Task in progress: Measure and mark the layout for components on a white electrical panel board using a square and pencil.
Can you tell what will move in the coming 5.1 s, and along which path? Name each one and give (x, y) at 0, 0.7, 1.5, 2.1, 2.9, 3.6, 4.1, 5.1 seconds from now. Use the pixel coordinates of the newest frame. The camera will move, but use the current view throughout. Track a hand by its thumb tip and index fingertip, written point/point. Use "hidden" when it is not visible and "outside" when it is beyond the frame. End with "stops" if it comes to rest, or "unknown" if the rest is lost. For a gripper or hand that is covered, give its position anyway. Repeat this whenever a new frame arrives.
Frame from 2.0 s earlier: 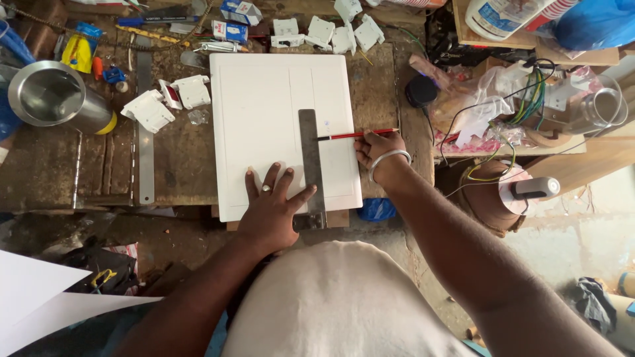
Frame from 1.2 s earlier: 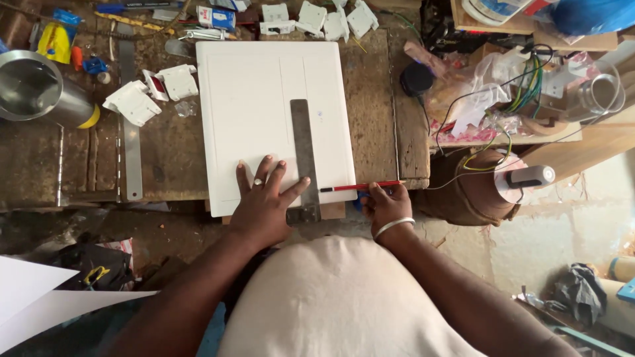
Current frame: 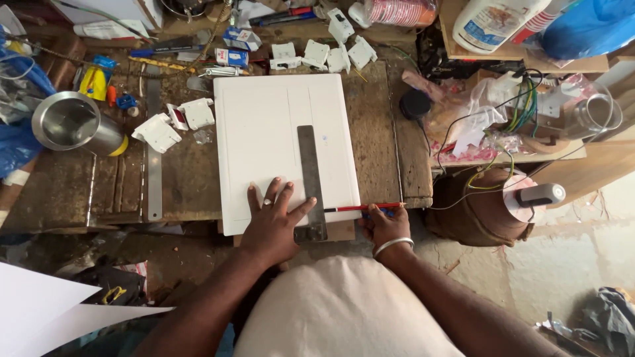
red pencil: (363, 207) (364, 207) (357, 161) (355, 202) (353, 198) (349, 170) (345, 165) (363, 218)
left hand: (298, 242)/(313, 199) (299, 244)/(314, 199) (296, 241)/(314, 200) (297, 240)/(313, 199) (295, 243)/(311, 200) (295, 238)/(313, 200) (294, 240)/(314, 200) (286, 239)/(309, 198)
right hand: (372, 204)/(379, 205) (372, 203)/(377, 206) (364, 157)/(362, 161) (363, 186)/(352, 173) (334, 189)/(330, 184) (331, 164)/(328, 159) (328, 159)/(322, 155) (349, 214)/(342, 202)

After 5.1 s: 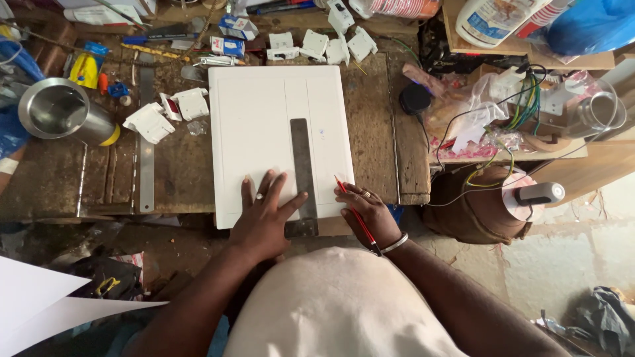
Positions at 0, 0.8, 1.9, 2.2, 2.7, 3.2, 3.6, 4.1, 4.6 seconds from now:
red pencil: (358, 216) (358, 216) (360, 204) (360, 182) (312, 151) (293, 143) (292, 148) (289, 155) (274, 97)
right hand: (344, 211)/(338, 199) (347, 212)/(339, 201) (347, 204)/(341, 188) (335, 188)/(331, 183) (301, 170)/(299, 168) (290, 165)/(292, 164) (292, 168)/(293, 167) (288, 173)/(290, 175) (273, 119)/(281, 121)

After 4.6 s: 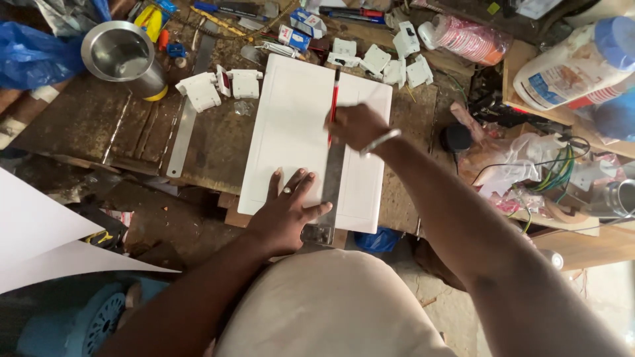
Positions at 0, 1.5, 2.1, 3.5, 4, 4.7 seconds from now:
red pencil: (333, 103) (356, 157) (435, 226) (394, 227) (431, 260) (470, 260)
metal try square: (332, 182) (332, 186) (230, 179) (222, 128) (222, 128) hidden
white panel board: (319, 144) (319, 144) (319, 144) (327, 158) (350, 182) (355, 153)
left hand: (305, 235)/(327, 206) (300, 231)/(331, 206) (220, 233)/(217, 201) (233, 179)/(231, 157) (279, 238)/(288, 240) (216, 118)/(217, 107)
right hand: (325, 123)/(331, 128) (338, 174)/(337, 171) (418, 214)/(415, 207) (374, 236)/(366, 244) (409, 267)/(397, 271) (466, 262)/(452, 233)

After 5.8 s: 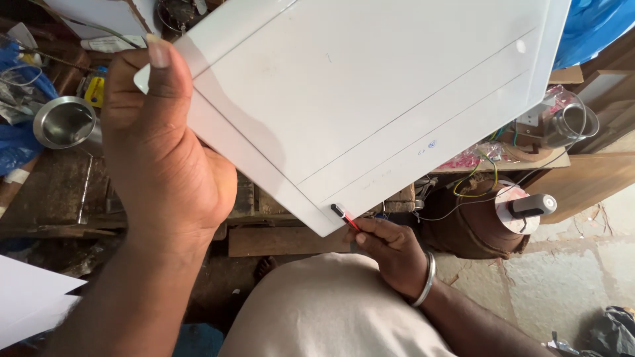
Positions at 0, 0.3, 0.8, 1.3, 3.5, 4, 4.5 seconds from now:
red pencil: (346, 218) (349, 217) (351, 218) (353, 217) (450, 207) (461, 208) (495, 198)
white panel board: (347, 89) (349, 92) (363, 95) (365, 97) hidden hidden (322, 128)
left hand: (155, 75)/(181, 71) (153, 78)/(185, 76) (175, 78)/(199, 75) (176, 77)/(200, 77) unknown
right hand: (361, 237)/(350, 226) (360, 237)/(351, 228) (361, 236)/(352, 230) (361, 233)/(353, 228) (456, 228)/(447, 216) (466, 229)/(461, 217) (488, 222)/(479, 211)

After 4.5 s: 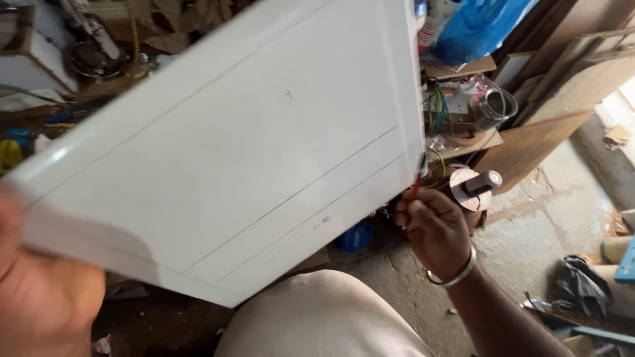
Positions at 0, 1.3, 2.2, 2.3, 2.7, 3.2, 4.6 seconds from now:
red pencil: (418, 181) (315, 227) (309, 208) (308, 210) (304, 207) (307, 211) (314, 215)
white panel board: (248, 154) (255, 196) (242, 188) (238, 181) stops
white modular switch: hidden (109, 180) (181, 173) (186, 180) (227, 195) (251, 187) (250, 185)
left hand: outside/(37, 144) (180, 145)/(172, 144) (176, 195)/(166, 170) (190, 197)/(172, 168) (226, 190)/(223, 189) (259, 176)/(256, 168) (204, 133)/(187, 99)
right hand: (418, 204)/(408, 196) (318, 243)/(319, 222) (312, 227)/(313, 205) (312, 228)/(312, 205) (309, 223)/(311, 202) stops

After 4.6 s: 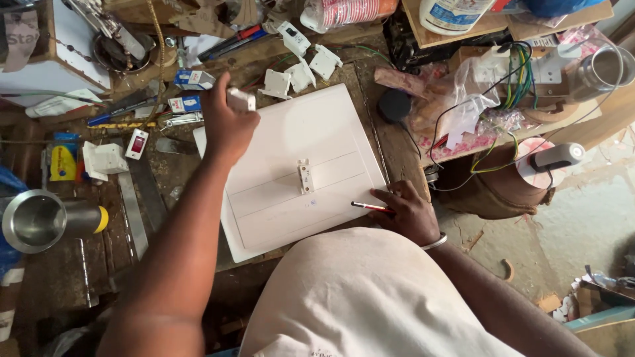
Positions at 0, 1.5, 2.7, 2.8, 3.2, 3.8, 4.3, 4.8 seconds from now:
red pencil: (373, 207) (371, 209) (372, 205) (371, 205) (368, 207) (370, 208) (373, 207) (380, 169)
white modular switch: (241, 100) (289, 178) stops
white modular switch: (276, 83) (281, 82) (274, 187) (277, 188) (276, 184) (270, 183) stops
white modular switch: (300, 75) (300, 75) (300, 75) (300, 75) (300, 75) (300, 75) (300, 76) (220, 140)
left hand: (251, 116)/(231, 78) (288, 88)/(273, 64) (286, 200)/(265, 170) (286, 204)/(268, 171) (285, 200)/(270, 167) (280, 114)/(268, 92) (294, 93)/(287, 66) (220, 163)/(202, 127)
right hand: (371, 215)/(374, 191) (372, 215)/(374, 192) (371, 212)/(373, 189) (371, 212)/(373, 189) (369, 211)/(371, 188) (372, 213)/(373, 188) (372, 213)/(374, 189) (375, 181)/(373, 171)

